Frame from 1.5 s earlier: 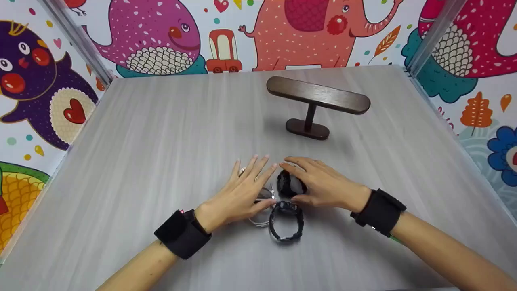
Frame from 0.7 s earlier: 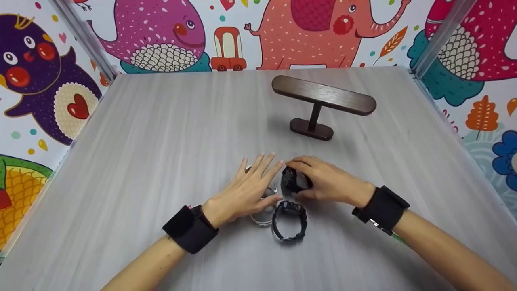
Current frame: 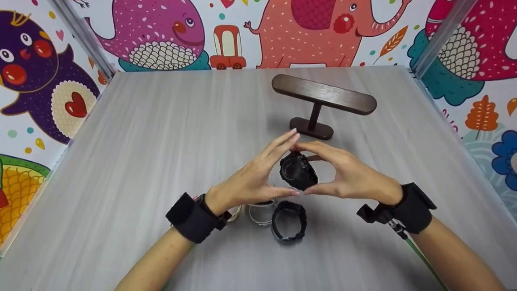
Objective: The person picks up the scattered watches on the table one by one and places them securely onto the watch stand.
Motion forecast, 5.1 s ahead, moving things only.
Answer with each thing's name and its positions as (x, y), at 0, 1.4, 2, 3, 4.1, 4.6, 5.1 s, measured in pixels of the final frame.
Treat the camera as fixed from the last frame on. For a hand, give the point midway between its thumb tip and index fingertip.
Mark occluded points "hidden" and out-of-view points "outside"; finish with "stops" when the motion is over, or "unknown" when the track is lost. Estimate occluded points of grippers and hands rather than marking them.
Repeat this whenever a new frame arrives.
black round watch with glossy face: (298, 171) (304, 177) (315, 162) (388, 105) (370, 103) (367, 103) (364, 103)
left hand: (297, 170) (307, 181) (313, 169) (291, 97) (294, 89) stops
right hand: (301, 173) (305, 182) (317, 167) (386, 110) (367, 110) (362, 110) (360, 109)

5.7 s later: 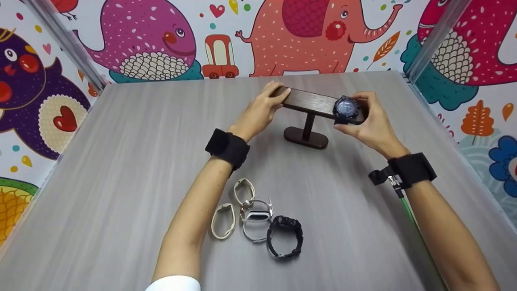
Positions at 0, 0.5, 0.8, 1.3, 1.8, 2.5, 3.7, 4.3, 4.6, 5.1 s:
black round watch with glossy face: (346, 109) (343, 109) (340, 108) (333, 106) (329, 105) (325, 104) stops
right hand: (342, 116) (340, 116) (338, 115) (331, 114) (326, 113) (322, 112) (327, 119) (324, 151) (321, 171) (309, 202)

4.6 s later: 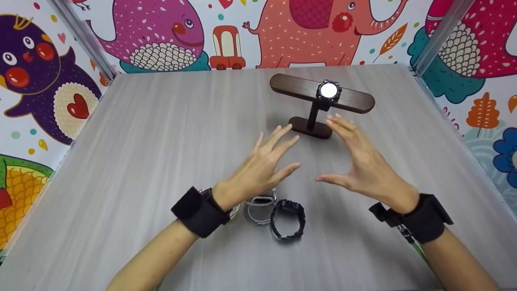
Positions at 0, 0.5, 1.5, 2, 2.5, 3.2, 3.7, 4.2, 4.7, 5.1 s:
chunky black sports watch: (288, 220) (288, 220) (288, 219) (290, 215) (297, 192) (302, 177) (301, 180) stops
left hand: (298, 154) (284, 184) (282, 221) (284, 218) (289, 196) (295, 180) (303, 179) (303, 181) (300, 189) (299, 188)
right hand: (323, 154) (312, 185) (289, 222) (289, 219) (301, 196) (309, 183) (305, 188) (305, 190) (322, 186) (322, 185)

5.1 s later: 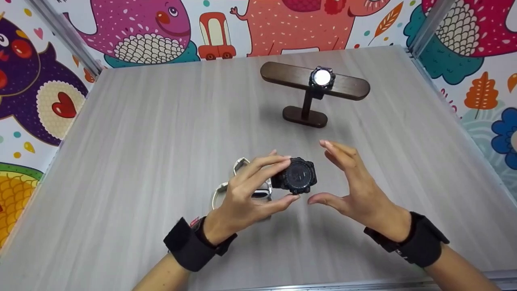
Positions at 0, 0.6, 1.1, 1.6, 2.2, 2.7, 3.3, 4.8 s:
chunky black sports watch: (296, 175) (292, 165) (295, 170) (297, 166) (298, 166) (297, 167) (298, 145) (262, 71)
left hand: (293, 182) (292, 178) (299, 185) (299, 176) (292, 173) (295, 174) (295, 147) (263, 77)
right hand: (317, 178) (306, 175) (295, 175) (295, 169) (294, 171) (294, 171) (294, 150) (342, 89)

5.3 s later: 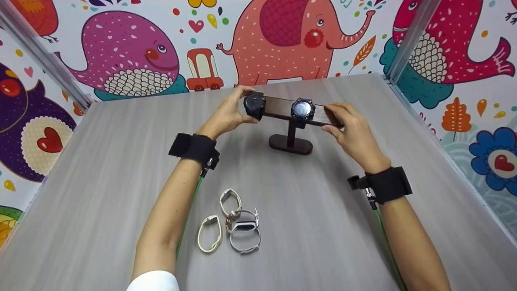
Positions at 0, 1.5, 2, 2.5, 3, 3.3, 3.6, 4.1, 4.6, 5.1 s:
chunky black sports watch: (254, 105) (277, 108) stops
left hand: (257, 111) (278, 115) (281, 115) (278, 109) (247, 143) (232, 164) (223, 192) (221, 221) (226, 233) (227, 228)
right hand: (323, 119) (324, 119) (324, 119) (322, 120) (306, 130) (290, 144) (276, 163) (241, 202) (230, 228) (232, 229)

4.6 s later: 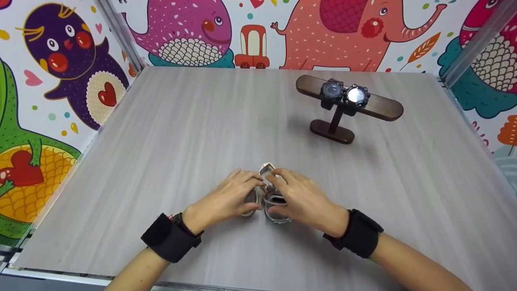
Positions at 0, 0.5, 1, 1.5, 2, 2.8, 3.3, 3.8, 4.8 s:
small white-faced metal watch: (267, 191) (268, 189) (273, 184) (292, 171) (342, 144) (407, 115) (400, 107) (394, 108) (396, 110)
left hand: (262, 201) (263, 198) (268, 193) (287, 176) (300, 149) (309, 105) (307, 92) (312, 87) (311, 88)
right hand: (267, 197) (268, 200) (275, 195) (293, 175) (343, 149) (407, 120) (399, 110) (394, 110) (388, 114)

